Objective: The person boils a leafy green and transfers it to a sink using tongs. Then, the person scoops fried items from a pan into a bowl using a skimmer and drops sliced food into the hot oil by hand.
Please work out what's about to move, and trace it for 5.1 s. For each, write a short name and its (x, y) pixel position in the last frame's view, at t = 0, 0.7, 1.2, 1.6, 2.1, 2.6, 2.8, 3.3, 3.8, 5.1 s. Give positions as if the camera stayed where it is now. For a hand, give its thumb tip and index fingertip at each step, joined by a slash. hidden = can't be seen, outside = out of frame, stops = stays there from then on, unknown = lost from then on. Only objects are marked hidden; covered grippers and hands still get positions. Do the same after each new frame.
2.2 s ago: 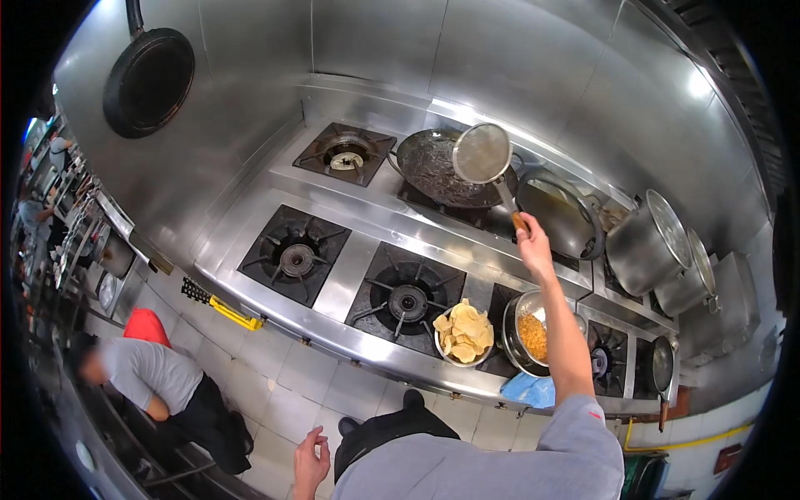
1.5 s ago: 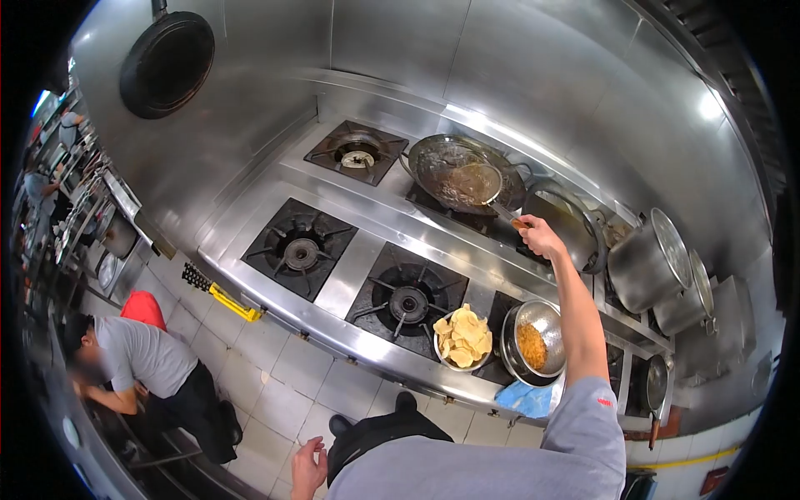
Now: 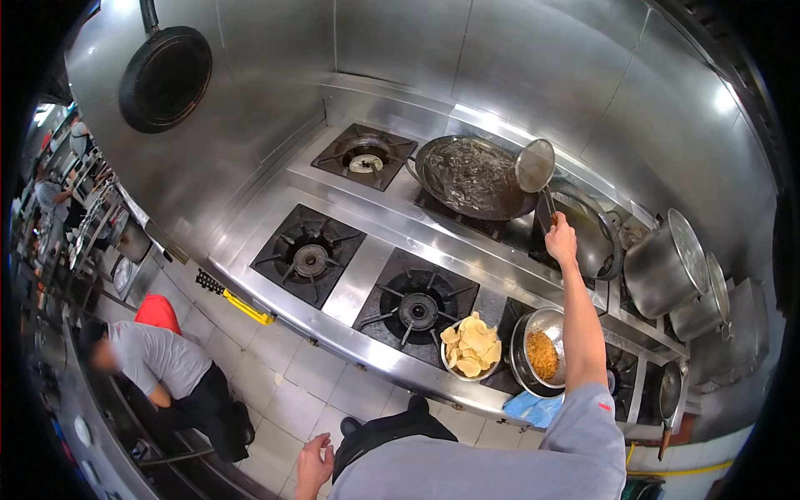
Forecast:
mesh skimmer with wooden handle: (542, 186) (475, 185) (469, 197) (541, 183) (503, 199) (464, 199) (466, 203) (529, 188) (507, 206) (509, 197)
left hand: (330, 445)/(327, 434) (331, 455)/(327, 444) (324, 447)/(321, 436) (325, 449)/(322, 439) (325, 456)/(322, 445) (318, 458)/(315, 448) (317, 455)/(314, 446) (387, 397)/(387, 396) (407, 384)/(411, 386) (364, 427)/(357, 425)
right hand: (553, 225)/(556, 210) (498, 221)/(498, 209) (503, 242)/(501, 228) (556, 232)/(560, 216) (524, 232)/(523, 222) (487, 236)/(487, 224) (491, 244)/(491, 232) (550, 238)/(554, 221) (534, 234)/(534, 223) (540, 247)/(539, 233)

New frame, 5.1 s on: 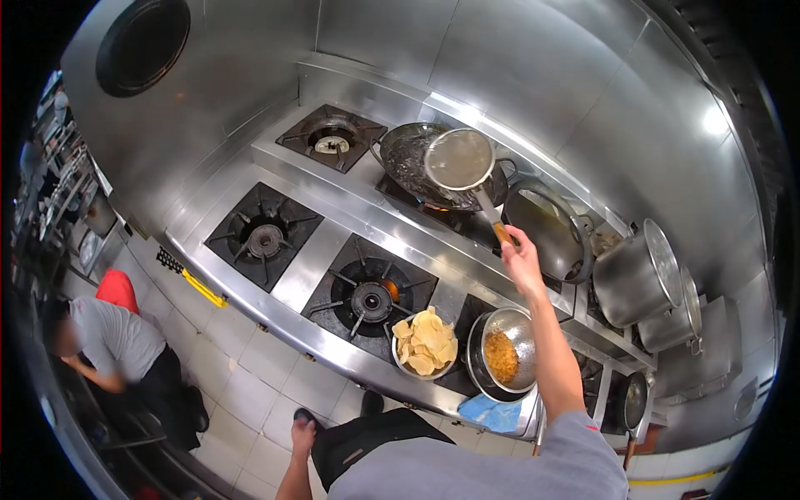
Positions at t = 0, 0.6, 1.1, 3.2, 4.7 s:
mesh skimmer with wooden handle: (475, 185) (486, 179) (440, 178) hidden (547, 364)
left hand: (312, 420)/(306, 417) (279, 457)/(277, 457) (281, 465)/(280, 466) outside outside
right hand: (504, 241)/(505, 227) (509, 213)/(509, 202) (467, 214)/(467, 203) (524, 253)/(511, 245) (541, 438)/(546, 425)

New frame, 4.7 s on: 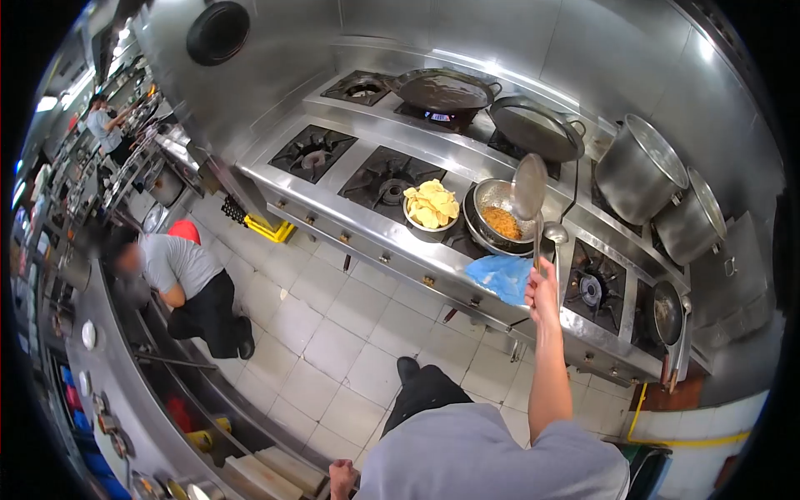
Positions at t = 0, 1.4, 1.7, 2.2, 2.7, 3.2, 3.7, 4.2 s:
mesh skimmer with wooden handle: (535, 212) (509, 222) stops
steel bowl of potato slices: (430, 209) (430, 206) (419, 176) (404, 134) (406, 117) (408, 111) (392, 116) (354, 128)
handful of potato slices: hidden hidden hidden (406, 121) (411, 98) (425, 83) (443, 84) (435, 86)
left hand: (349, 459)/(351, 460) (415, 216)/(413, 217) (404, 196)/(404, 196) (390, 145)/(388, 145) (392, 128)/(390, 128) (395, 123)/(394, 123) (378, 131)/(377, 131) (337, 146)/(332, 148)
right hand: (532, 269)/(535, 257) (434, 219)/(445, 207) (430, 175)/(448, 160) (394, 125)/(406, 113) (406, 99)/(410, 92) (418, 81)/(422, 79) (441, 82)/(443, 76) (454, 36)/(458, 35)

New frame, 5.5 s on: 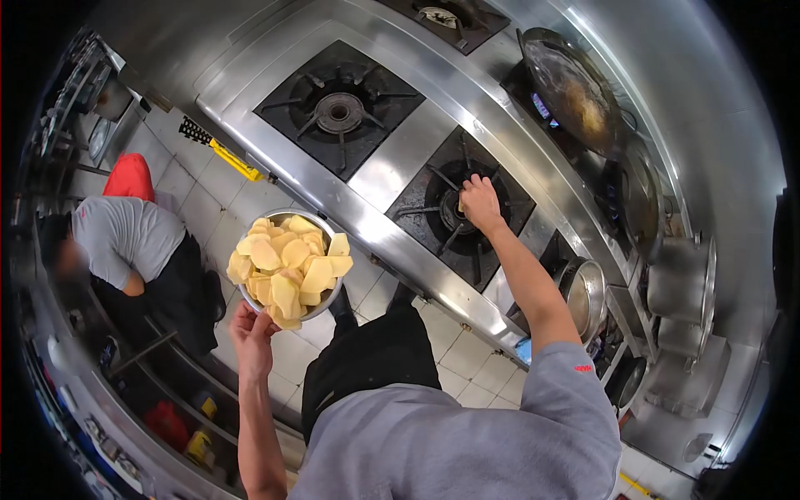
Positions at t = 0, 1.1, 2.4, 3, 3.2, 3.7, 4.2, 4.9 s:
steel bowl of potato slices: (289, 266) (346, 259) (591, 152) (581, 109) (573, 116) (545, 146) (538, 188) (548, 221)
single potato slice: (462, 204) (576, 167) hidden hidden hidden hidden hidden hidden
handful of potato slices: hidden hidden hidden (603, 122) (606, 120) (606, 128) (669, 125) hidden
left hand: (267, 305)/(264, 306) (315, 293)/(314, 288) (565, 164)/(561, 162) (559, 117)/(559, 118) (553, 128)/(551, 127) (520, 166)/(516, 167) (505, 208)/(504, 206) (514, 228)/(507, 231)
right hand: (469, 200)/(467, 195) (590, 170)/(592, 161) (589, 173)/(616, 148) (600, 112)/(606, 100) (601, 113)/(608, 105) (609, 126)/(615, 119) (649, 151)/(653, 135) (527, 207)/(540, 185)

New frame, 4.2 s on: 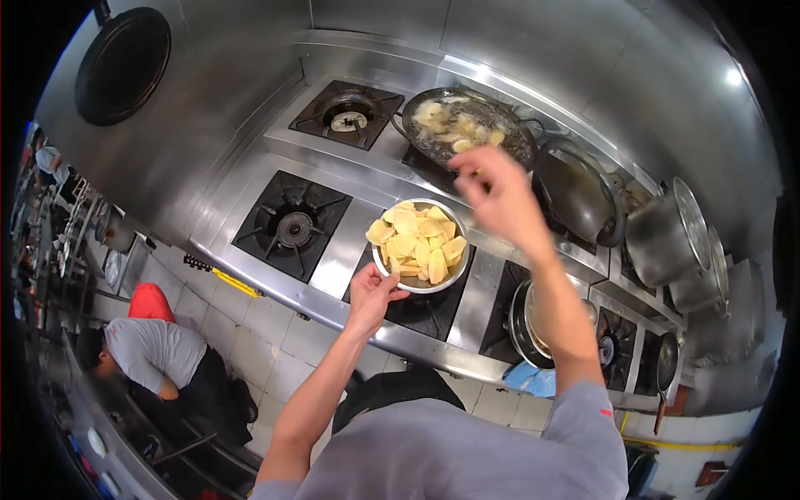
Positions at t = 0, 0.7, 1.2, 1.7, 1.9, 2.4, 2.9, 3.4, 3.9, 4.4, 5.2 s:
steel bowl of potato slices: (420, 245) (434, 268) (437, 239) (458, 231) (460, 226) (423, 246) (356, 294) (340, 309) (369, 278) (417, 247) (433, 215)
handful of potato slices: hidden (416, 261) (416, 233) (456, 201) (459, 190) (467, 148) (470, 148) hidden hidden hidden hidden
left hand: (397, 271)/(395, 271) (406, 284)/(399, 288) (412, 258)/(408, 258) (435, 248)/(432, 250) (438, 243)/(435, 244) (401, 269)/(400, 267) (332, 320)/(332, 321) (315, 333)/(315, 333) (344, 307)/(343, 305) (394, 271)/(391, 272) (411, 236)/(408, 237)
right hand: (465, 174)/(462, 158) (400, 266)/(408, 245) (413, 236)/(417, 218) (457, 191)/(461, 189) (461, 180)/(465, 182) (467, 108)/(473, 111) (501, 252)/(501, 251) (464, 309)/(467, 303) (484, 186)/(494, 172) (408, 267)/(428, 224) (445, 208)/(444, 194)

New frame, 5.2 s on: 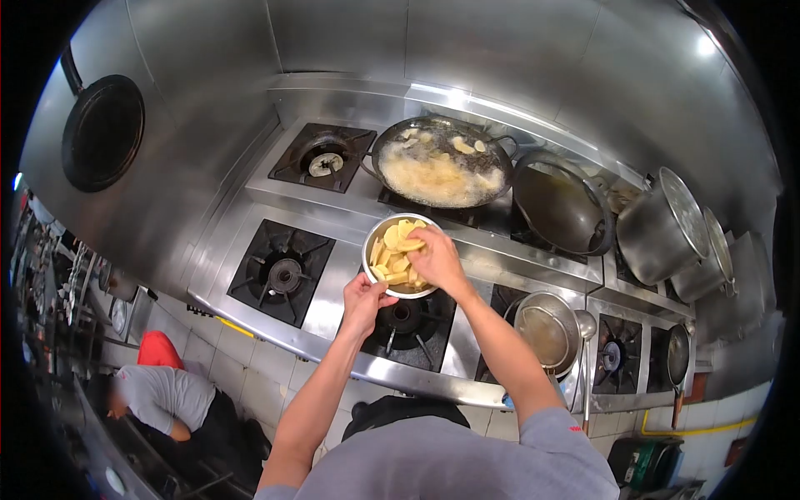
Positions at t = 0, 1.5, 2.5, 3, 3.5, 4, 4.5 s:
steel bowl of potato slices: (405, 256) (374, 308) (407, 279) (407, 271) (373, 301) (377, 317) (385, 312)
handful of potato slices: hidden hidden (412, 284) (438, 211) (421, 167) hidden hidden
handful of potato slices: hidden hidden hidden hidden hidden (358, 324) (363, 302)
left hand: (385, 279)/(382, 280) (352, 331)/(351, 330) (383, 298)/(381, 299) (385, 294)/(384, 292) (355, 327)/(355, 325) (350, 333)/(345, 336) (357, 328)/(352, 330)
right hand: (415, 249)/(412, 234) (360, 330)/(355, 285) (413, 289)/(411, 269) (430, 217)/(433, 205) (449, 100)/(450, 94) (365, 335)/(350, 303) (368, 313)/(356, 287)

